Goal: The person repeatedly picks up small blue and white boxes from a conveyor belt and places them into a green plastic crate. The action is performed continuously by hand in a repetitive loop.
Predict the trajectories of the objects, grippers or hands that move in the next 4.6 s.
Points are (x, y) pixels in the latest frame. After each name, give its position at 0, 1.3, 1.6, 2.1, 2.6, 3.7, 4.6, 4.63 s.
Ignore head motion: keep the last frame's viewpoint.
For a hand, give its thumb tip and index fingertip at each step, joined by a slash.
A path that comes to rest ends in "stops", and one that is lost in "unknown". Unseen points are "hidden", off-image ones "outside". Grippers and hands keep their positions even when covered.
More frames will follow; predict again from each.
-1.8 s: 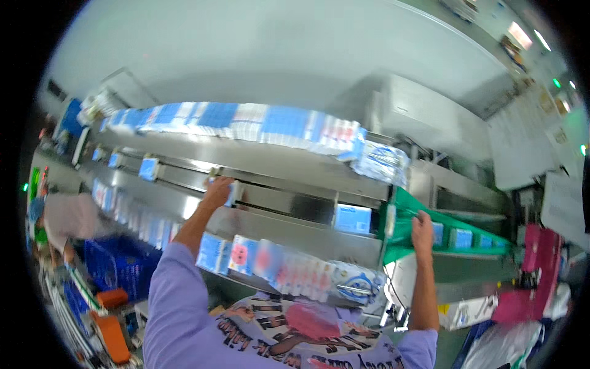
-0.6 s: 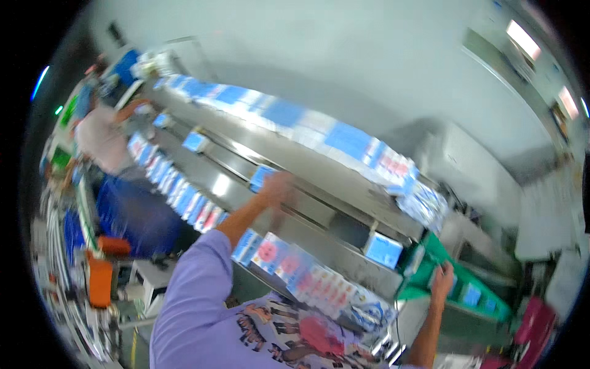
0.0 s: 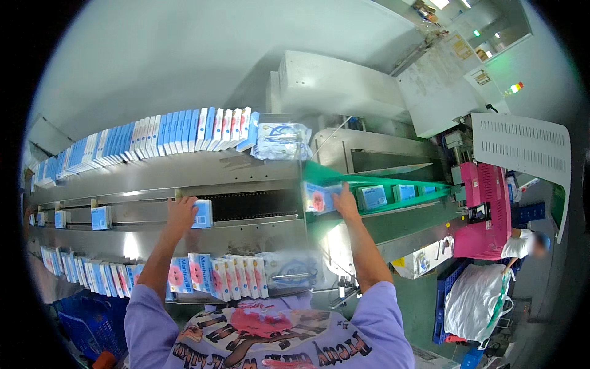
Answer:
small blue and white box: (332, 196) (377, 199) (377, 199) (377, 199) (377, 199) hidden hidden hidden
small blue and white box: (200, 214) (335, 199) (315, 206) (349, 207) (349, 207) (349, 207) hidden hidden
small blue and white box: (100, 218) (212, 211) (246, 208) (246, 208) (332, 199) (357, 204) stops
left hand: (196, 208)/(196, 199) (205, 207)/(206, 196) (171, 203)/(169, 192) (177, 207)/(178, 201) (196, 203)/(196, 191) (197, 205)/(200, 195) (186, 210)/(187, 201) (187, 210)/(189, 201)
right hand: (334, 195)/(346, 183) (341, 193)/(354, 185) (345, 190)/(349, 182) (332, 191)/(340, 182) (349, 190)/(360, 182) (341, 192)/(352, 182) (336, 190)/(345, 181) (336, 191)/(345, 180)

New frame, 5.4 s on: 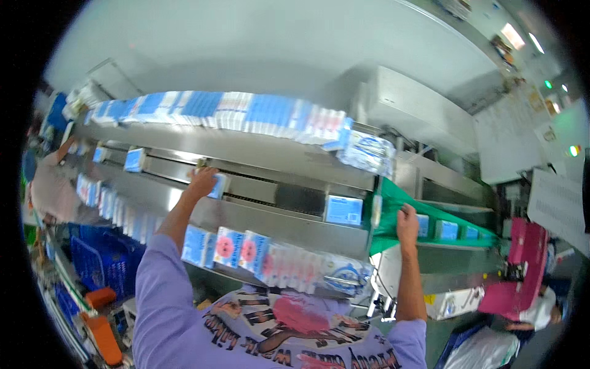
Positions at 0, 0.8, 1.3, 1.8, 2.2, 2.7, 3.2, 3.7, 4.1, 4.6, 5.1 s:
blue and white box with pink print: (228, 247) (231, 257) (226, 259) (230, 265) stops
small blue and white box: hidden (95, 164) (95, 164) (95, 164) (95, 164) (239, 194) (397, 222) (418, 224) hidden hidden hidden
left hand: (213, 181)/(215, 172) (230, 241)/(220, 225) (261, 261)/(258, 245) (226, 260)/(225, 244) (232, 260)/(232, 246) (225, 192)/(229, 179) (276, 198)/(284, 187) (220, 180)/(222, 174) (259, 194)/(264, 185) (213, 173)/(214, 167) (235, 184)/(237, 180)
right hand: (401, 211)/(406, 204) (411, 211)/(421, 204) (393, 207)/(398, 201) (399, 214)/(410, 206) (407, 205)/(414, 198) (391, 204)/(399, 199) (401, 217)/(414, 213) (395, 210)/(398, 203) (399, 212)/(407, 204) (407, 210)/(413, 204) (393, 212)/(399, 208)

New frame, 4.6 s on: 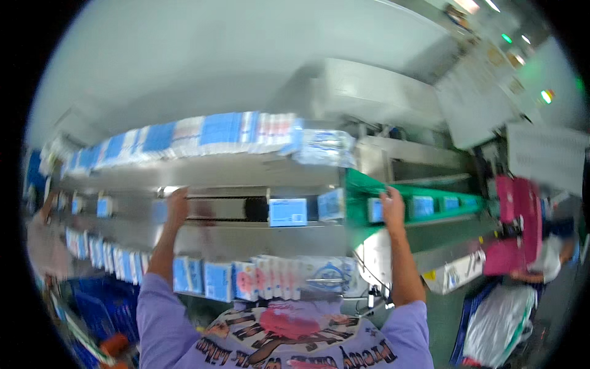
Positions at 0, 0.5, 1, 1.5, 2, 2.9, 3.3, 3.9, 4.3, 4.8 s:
left hand: (190, 199)/(190, 192) (212, 205)/(213, 201) (243, 204)/(247, 194) (199, 205)/(200, 199) (237, 206)/(238, 200) (215, 207)/(217, 201) (247, 207)/(249, 198) (200, 206)/(201, 200) (226, 205)/(228, 200) (204, 205)/(204, 194)
right hand: (384, 196)/(389, 190) (370, 201)/(377, 196) (381, 202)/(394, 194) (364, 200)/(369, 195) (373, 203)/(385, 195) (370, 199)/(377, 193) (382, 203)/(395, 195) (371, 199)/(374, 191) (373, 202)/(386, 193) (385, 199)/(389, 191)

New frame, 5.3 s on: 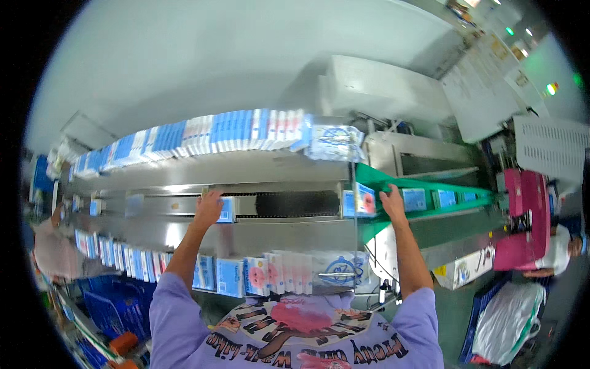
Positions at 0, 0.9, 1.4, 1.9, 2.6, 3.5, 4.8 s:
left hand: (220, 202)/(220, 191) outside outside outside (251, 206)/(252, 195) (160, 310)/(157, 307) (179, 280)/(183, 272)
right hand: (382, 192)/(390, 184) (380, 191)/(387, 183) (384, 195)/(396, 184) (395, 185)/(401, 177) (380, 200)/(393, 191) (374, 194)/(383, 189) (381, 193)/(388, 185)

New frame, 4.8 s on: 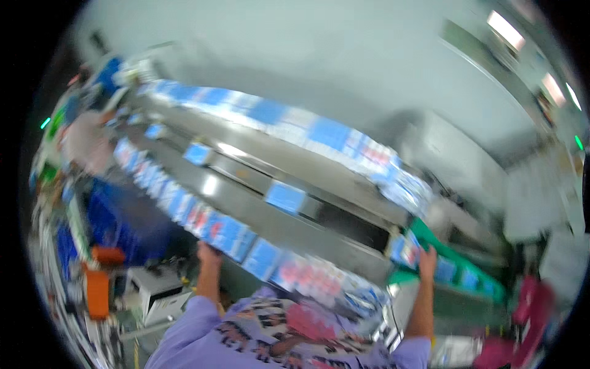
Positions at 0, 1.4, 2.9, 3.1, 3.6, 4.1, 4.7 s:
left hand: (202, 236)/(211, 231) (248, 284)/(249, 279) (232, 274)/(239, 277) (233, 273)/(238, 275) (231, 270)/(238, 274) (238, 273)/(242, 274) (234, 276)/(244, 276)
right hand: (421, 250)/(429, 245) (423, 255)/(433, 250) (429, 257)/(439, 256) (433, 251)/(443, 248) (418, 249)/(427, 247) (428, 255)/(439, 256) (419, 245)/(424, 241)

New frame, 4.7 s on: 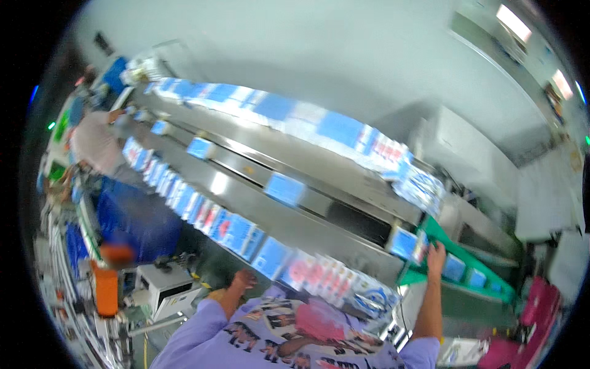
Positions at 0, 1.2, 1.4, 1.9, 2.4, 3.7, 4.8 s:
left hand: (245, 272)/(254, 272) (252, 274)/(255, 275) (242, 266)/(247, 270) (249, 271)/(254, 272) (252, 280)/(257, 276) (251, 283)/(255, 280) (253, 278)/(258, 277)
right hand: (432, 245)/(437, 241) (433, 247)/(442, 246) (432, 253)/(444, 250) (449, 259)/(463, 254) (435, 249)/(441, 246) (434, 250)/(443, 246) (433, 248)/(438, 245)

